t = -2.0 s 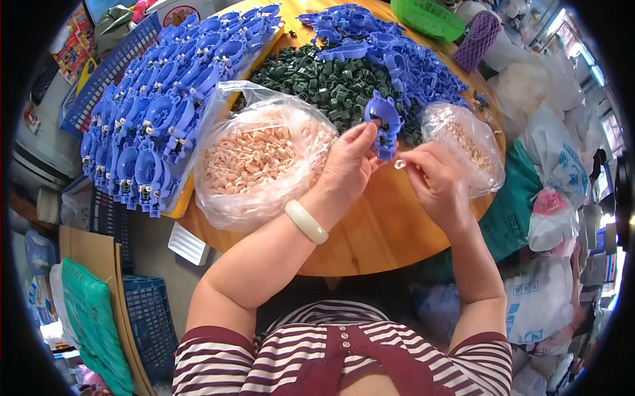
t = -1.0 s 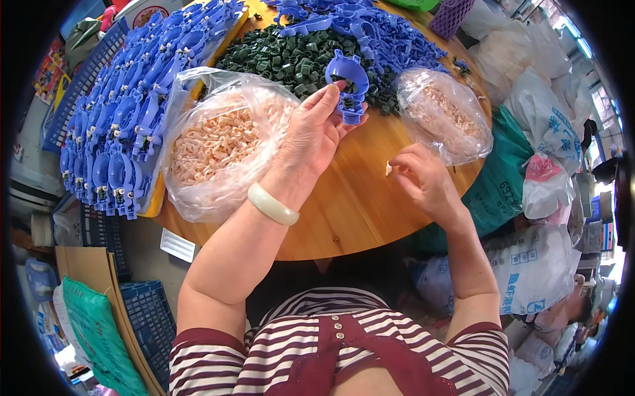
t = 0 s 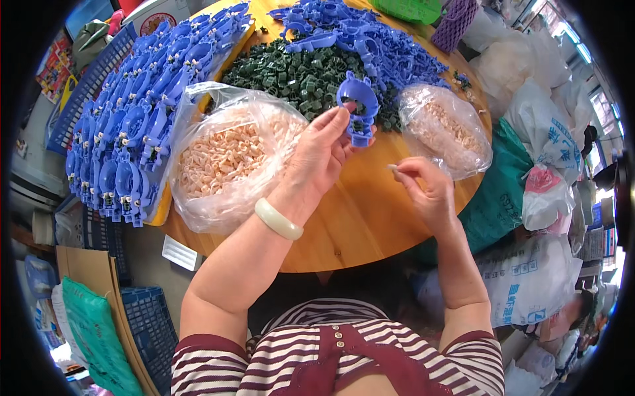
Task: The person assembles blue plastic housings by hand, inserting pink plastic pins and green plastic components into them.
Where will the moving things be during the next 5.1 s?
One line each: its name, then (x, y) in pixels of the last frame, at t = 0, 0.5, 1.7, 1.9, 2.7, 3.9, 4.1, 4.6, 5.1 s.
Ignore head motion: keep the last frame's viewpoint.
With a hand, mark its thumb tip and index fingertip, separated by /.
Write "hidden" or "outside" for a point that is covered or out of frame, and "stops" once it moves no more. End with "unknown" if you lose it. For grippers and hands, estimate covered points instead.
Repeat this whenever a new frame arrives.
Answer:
blue plastic housing: (358, 108) (386, 128) (390, 133) (390, 134) (386, 136) (378, 128) (380, 131) (385, 140) (386, 139)
pink plastic pin: (395, 171) (388, 148) (389, 156) (389, 158) (383, 156) (383, 146) (384, 152) (386, 156) (388, 161)
pink plastic pin: hidden hidden hidden hidden hidden (427, 136) (409, 136) (395, 146) (398, 150)
left hand: (341, 108)/(355, 106) (379, 144)/(387, 119) (390, 163)/(387, 116) (390, 167)/(386, 113) (388, 168)/(386, 119) (379, 148)/(379, 115) (384, 155)/(383, 116) (388, 166)/(379, 113) (389, 165)/(389, 126)
right hand: (398, 177)/(401, 171) (403, 156)/(401, 147) (401, 163)/(405, 156) (399, 163)/(403, 158) (393, 163)/(397, 158) (439, 134)/(436, 130) (421, 141)/(422, 134) (401, 151)/(403, 150) (408, 147)/(413, 146)

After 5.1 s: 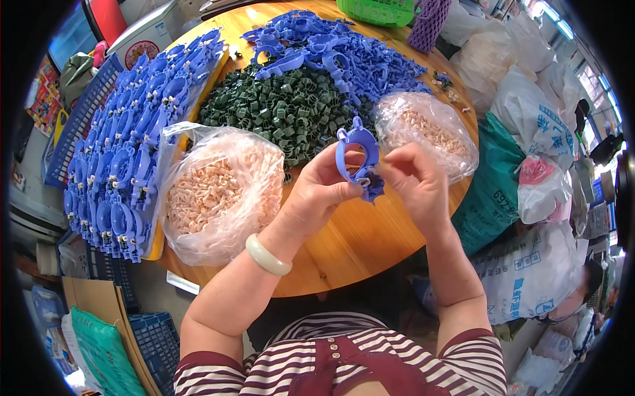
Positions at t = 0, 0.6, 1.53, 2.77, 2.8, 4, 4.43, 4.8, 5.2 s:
blue plastic housing: (359, 160) (381, 163) (363, 165) (361, 169) (361, 168) (356, 168) (358, 167) (362, 176) (365, 186)
pink plastic pin: (363, 182) (366, 169) hidden hidden hidden hidden hidden hidden hidden
pink plastic pin: (372, 170) (381, 179) hidden hidden hidden hidden hidden hidden hidden
small blue plastic piece: hidden hidden hidden hidden hidden hidden hidden (374, 140) (370, 169)
left hand: (363, 187)/(363, 146) (363, 190)/(369, 159) (338, 163)/(349, 147) (340, 161)/(348, 152) (340, 162)/(348, 151) (332, 157)/(337, 146) (335, 158)/(339, 146) (337, 162)/(343, 151) (339, 170)/(347, 161)
right hand: (383, 165)/(389, 163) (402, 139)/(393, 150) (376, 161)/(382, 159) (376, 166)/(374, 156) (376, 166)/(374, 156) (380, 107)/(382, 99) (371, 79)/(361, 72) (381, 138)/(379, 134) (377, 175)/(374, 168)

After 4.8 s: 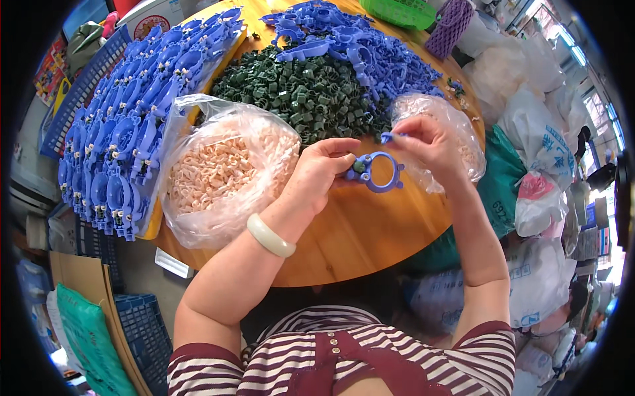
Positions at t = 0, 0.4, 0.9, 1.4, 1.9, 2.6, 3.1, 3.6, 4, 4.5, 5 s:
blue plastic housing: (374, 171) (376, 182) (375, 187) (376, 189) (375, 189) (371, 183) (373, 179) (370, 179) (368, 176) stops
small blue plastic piece: (390, 138) (385, 165) (379, 164) (382, 171) (382, 170) (369, 166) (377, 163) (374, 162) (373, 159) stops
small blue plastic piece: hidden hidden hidden hidden hidden hidden hidden (399, 139) (398, 175) (403, 172) (372, 173)
left hand: (351, 154)/(357, 145) (352, 163)/(360, 155) (355, 166)/(362, 159) (357, 167)/(362, 162) (355, 167)/(360, 161) (353, 164)/(356, 154) (354, 163)/(354, 153) (350, 162)/(352, 154) stops
right hand: (398, 136)/(396, 132) (390, 172)/(389, 164) (387, 173)/(387, 167) (387, 178)/(384, 169) (384, 176)/(379, 166) (381, 167)/(378, 160) (376, 108)/(375, 96) (407, 140)/(401, 134) (414, 183)/(405, 172) (409, 180)/(405, 169) (386, 185)/(378, 168)

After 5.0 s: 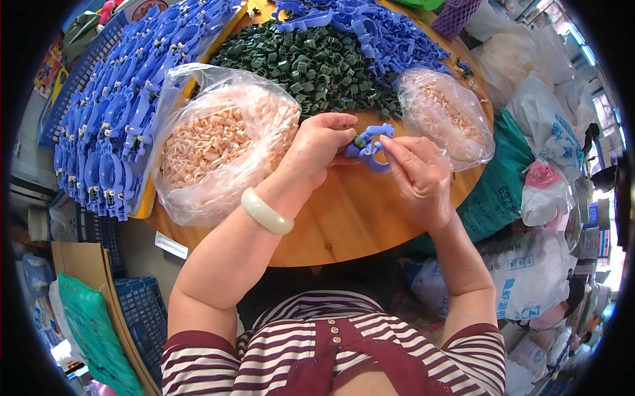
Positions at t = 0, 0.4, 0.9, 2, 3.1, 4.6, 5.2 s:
blue plastic housing: (370, 148) (370, 145) (370, 144) (372, 146) (389, 139) (109, 73) hidden
left hand: (352, 130)/(354, 123) (352, 129)/(355, 121) (355, 129)/(356, 121) (353, 131)/(356, 123) (366, 132)/(384, 110) (121, 75)/(112, 58) (155, 73)/(139, 62)
right hand: (392, 160)/(384, 139) (385, 160)/(376, 139) (382, 161)/(378, 144) (381, 165)/(379, 151) (402, 152)/(405, 122) (416, 148)/(412, 133) (415, 154)/(412, 141)

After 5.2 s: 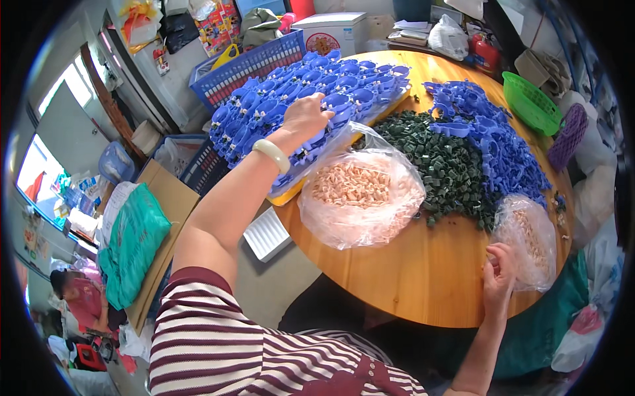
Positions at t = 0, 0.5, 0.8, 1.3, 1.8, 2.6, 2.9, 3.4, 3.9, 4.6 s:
blue plastic housing: (451, 130) (451, 130) (460, 124) (490, 253) (478, 234) (448, 177) (451, 183) (457, 192) (464, 202) (465, 204)
dark green plastic component: hidden hidden hidden hidden hidden (444, 230) (456, 237) (468, 231) (458, 218) (458, 220)
left hand: (333, 113)/(322, 96) (443, 124)/(441, 116) (450, 129)/(452, 128) (475, 252)/(487, 245) (470, 217)/(480, 229) (433, 167)/(448, 171) unknown
right hand: (489, 263)/(490, 251) (485, 262)/(486, 253) (484, 259)/(485, 250) (494, 250)/(489, 239) (494, 217)/(488, 210) (447, 237)/(448, 227) (459, 243)/(458, 234) (470, 235)/(472, 230) (464, 227)/(466, 219) (456, 240)/(464, 223)

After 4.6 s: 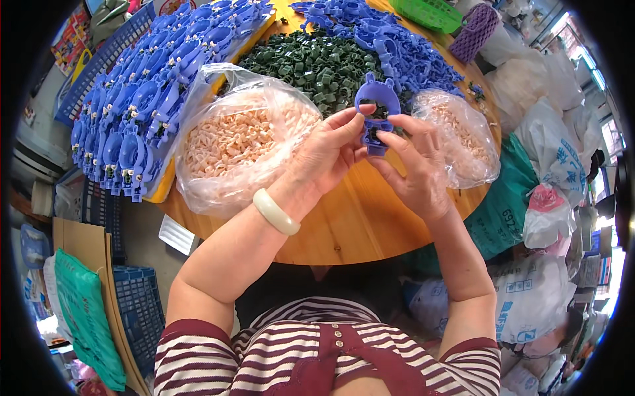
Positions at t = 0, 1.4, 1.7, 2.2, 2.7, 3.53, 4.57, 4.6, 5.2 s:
blue plastic housing: (377, 113) (372, 109) (382, 106) (372, 148) (384, 119) (392, 129) (388, 125) (388, 125) (387, 130)
dark green plastic component: (375, 134) hidden hidden hidden (385, 140) (390, 156) hidden hidden hidden
pink plastic pin: hidden hidden (273, 121) (287, 99) (398, 120) (380, 137) (395, 146) (395, 146) (389, 151)
left hand: (359, 114)/(371, 109) (325, 115)/(346, 108) (342, 110)/(364, 105) (356, 114)/(372, 111) (371, 127)/(381, 114) (381, 146)/(387, 120) (386, 152)/(386, 112) (386, 153)/(386, 113) (392, 161)/(388, 112)
right hand: (381, 157)/(385, 135) (287, 130)/(285, 127) (279, 122)/(275, 119) (300, 96)/(292, 99) (409, 123)/(401, 116) (399, 147)/(395, 138) (402, 150)/(406, 144) (402, 151)/(406, 146) (399, 157)/(405, 155)

